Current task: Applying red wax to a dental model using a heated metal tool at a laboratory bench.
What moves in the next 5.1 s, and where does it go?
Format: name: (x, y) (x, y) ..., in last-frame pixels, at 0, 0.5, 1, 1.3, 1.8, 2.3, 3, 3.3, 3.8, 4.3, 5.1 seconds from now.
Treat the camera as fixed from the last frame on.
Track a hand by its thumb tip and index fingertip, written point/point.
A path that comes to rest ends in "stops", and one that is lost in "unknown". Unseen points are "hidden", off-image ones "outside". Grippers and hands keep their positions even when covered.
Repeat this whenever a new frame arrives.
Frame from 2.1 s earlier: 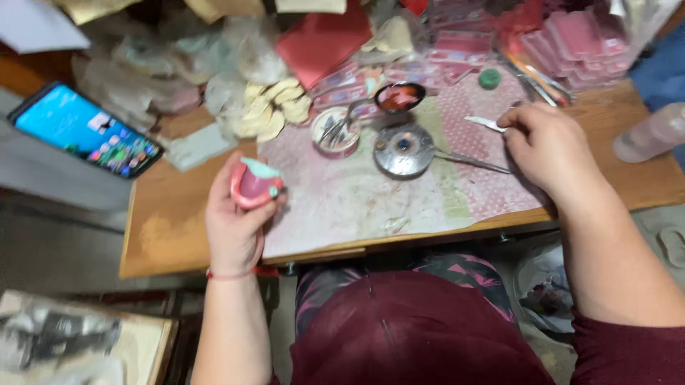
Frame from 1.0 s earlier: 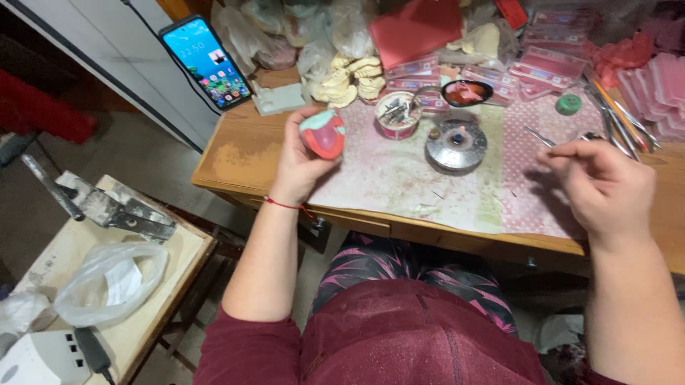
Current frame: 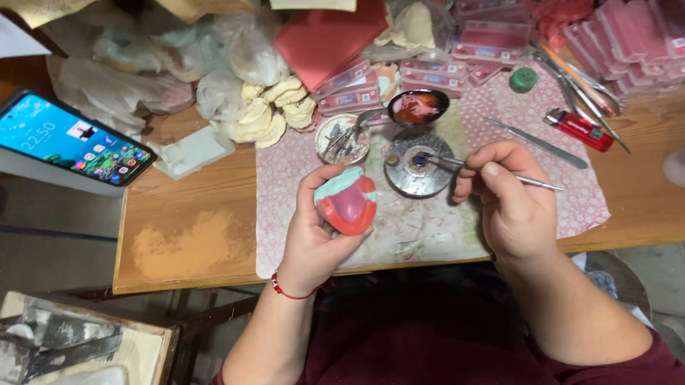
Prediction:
dental model with red wax: (346, 202) (356, 203) (347, 210) (349, 210) (355, 190) (353, 201) (372, 189) stops
metal wax spatula: (490, 172) (497, 177) (503, 181) (502, 180) (496, 181) (498, 178) (498, 178) (498, 179) (497, 178) (496, 178) (464, 211)
left hand: (371, 229)/(337, 172) (378, 221)/(346, 167) (370, 240)/(334, 182) (371, 245)/(337, 183) (368, 225)/(339, 156) (378, 223)/(346, 169) (379, 216)/(355, 166) stops
right hand: (485, 167)/(472, 161) (493, 171)/(484, 166) (498, 176)/(488, 170) (497, 176)/(488, 171) (497, 176)/(486, 169) (495, 173)/(483, 168) (495, 173)/(484, 167) (494, 174)/(484, 167) (493, 174)/(483, 167) (492, 174)/(481, 168) (456, 217)/(436, 207)

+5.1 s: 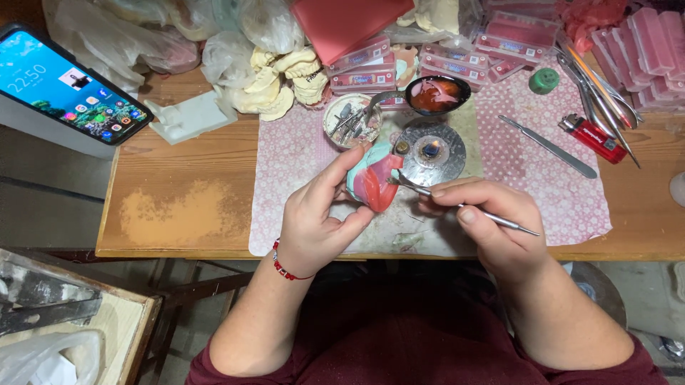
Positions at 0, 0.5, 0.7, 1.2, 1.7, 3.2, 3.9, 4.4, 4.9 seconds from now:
dental model with red wax: (374, 178) (371, 172) (370, 172) (372, 173) (371, 173) (356, 182) (345, 175) (349, 179) (344, 187)
metal wax spatula: (466, 206) (519, 132) (511, 128) (473, 189) (466, 201) (427, 231) (510, 134) (438, 212) (413, 235)
left hand: (375, 204)/(357, 152) (370, 200)/(350, 144) (371, 200)/(350, 144) (367, 199)/(352, 149) (369, 202)/(351, 147) (373, 210)/(330, 183) (363, 193)/(331, 138) (369, 196)/(335, 141) (366, 203)/(325, 162)
right hand: (461, 212)/(440, 200) (521, 125)/(509, 120) (511, 121)/(498, 117) (479, 193)/(463, 180) (464, 207)/(447, 196) (435, 256)/(422, 232) (508, 128)/(499, 123) (437, 226)/(418, 210) (414, 264)/(397, 230)

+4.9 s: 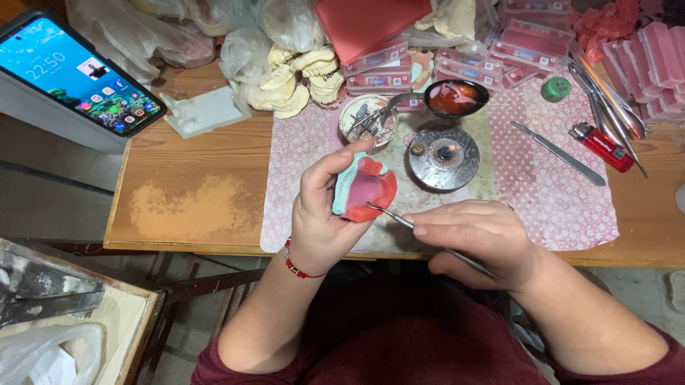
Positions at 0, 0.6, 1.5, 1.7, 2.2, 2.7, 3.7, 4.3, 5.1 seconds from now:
dental model with red wax: (365, 187) (371, 190) (357, 180) (359, 181) (369, 187) (368, 189) (366, 189) (375, 192) (360, 172)
metal wax spatula: (432, 237) (445, 215) (530, 134) (525, 135) (461, 209) (443, 221) (452, 220) (465, 202) (525, 130)
left hand: (386, 204)/(348, 162) (391, 207)/(363, 156) (371, 197)/(344, 141) (372, 193)/(349, 148) (387, 195)/(360, 162) (390, 192)/(361, 161) (386, 190)/(359, 164) (394, 196)/(371, 159) (374, 192)/(346, 147)
right hand: (432, 266)/(417, 231) (452, 237)/(437, 220) (527, 127)/(512, 120) (525, 127)/(508, 120) (464, 219)/(442, 206) (445, 241)/(427, 223) (453, 236)/(435, 222) (462, 217)/(447, 208) (525, 123)/(509, 117)

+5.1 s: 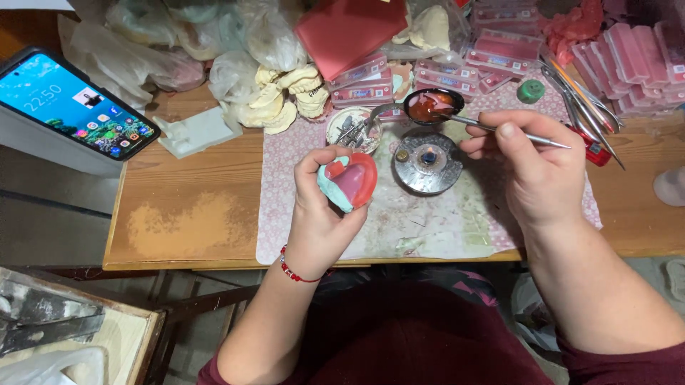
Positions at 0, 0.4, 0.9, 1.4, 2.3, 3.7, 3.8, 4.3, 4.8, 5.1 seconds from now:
dental model with red wax: (348, 181) (354, 185) (362, 187) stops
metal wax spatula: (501, 132) (495, 157) (438, 217) (444, 212) (505, 139) (441, 210) (440, 221) (444, 221) (441, 208) (447, 198)
left hand: (363, 198)/(333, 157) (361, 203)/(342, 164) (367, 202)/(350, 167) (370, 199)/(349, 167) (365, 201)/(347, 149) stops
right hand: (500, 125)/(486, 120) (498, 159)/(484, 148) (437, 229)/(421, 217) (443, 222)/(429, 211) (499, 134)/(489, 129) (440, 221)/(428, 210) (437, 233)/(424, 221) (436, 232)/(424, 219) (442, 219)/(428, 207) (451, 209)/(434, 198)

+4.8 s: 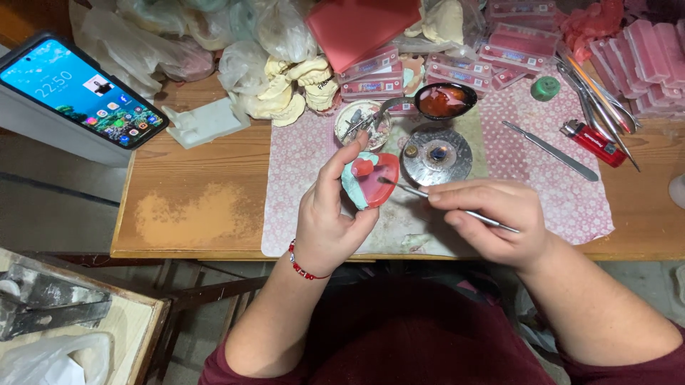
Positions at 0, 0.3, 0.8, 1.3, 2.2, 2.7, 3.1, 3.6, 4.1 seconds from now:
dental model with red wax: (370, 180) (369, 180) (364, 174) (363, 175) (388, 179) stops
metal wax spatula: (449, 205) (456, 195) (494, 168) (524, 134) (452, 204) (449, 205) (450, 209) stops
left hand: (374, 198)/(354, 146) (372, 198)/(354, 145) (369, 199)/(345, 136) (382, 206)/(348, 139) (390, 209)/(375, 144) stops
right hand: (449, 216)/(436, 204) (460, 207)/(442, 195) (497, 174)/(489, 160) (523, 133)/(514, 125) (461, 215)/(443, 201) (458, 215)/(440, 201) (459, 219)/(441, 208) stops

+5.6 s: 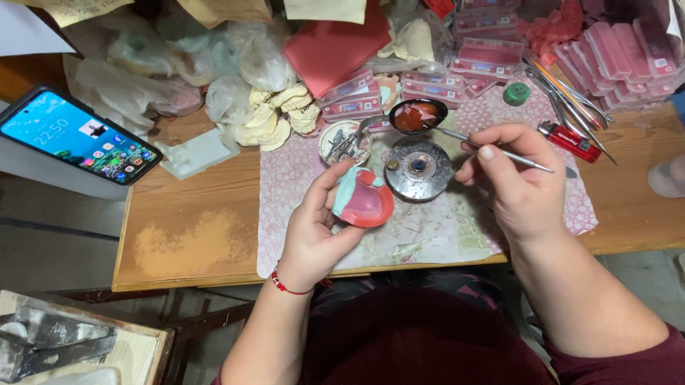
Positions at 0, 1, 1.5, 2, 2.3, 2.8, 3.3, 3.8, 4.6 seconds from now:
dental model with red wax: (363, 198) (355, 200) (354, 205) (357, 211) (357, 215) (362, 203) (368, 202) stops
metal wax spatula: (490, 149) (494, 185) (491, 187) (490, 185) (523, 168) (486, 177) (491, 171) (480, 133) (446, 201)
left hand: (370, 224)/(349, 164) (368, 228)/(353, 171) (370, 232)/(348, 173) (369, 234)/(352, 175) (369, 242)/(345, 165) (371, 236)/(345, 176) (371, 233)/(354, 172) (375, 232)/(360, 171) (376, 235)/(362, 179)
right hand: (481, 147)/(477, 142) (495, 188)/(485, 181) (487, 195)/(490, 178) (491, 191)/(493, 186) (520, 174)/(509, 164) (470, 171)/(463, 155) (497, 162)/(476, 161) (491, 127)/(479, 126) (462, 208)/(447, 200)

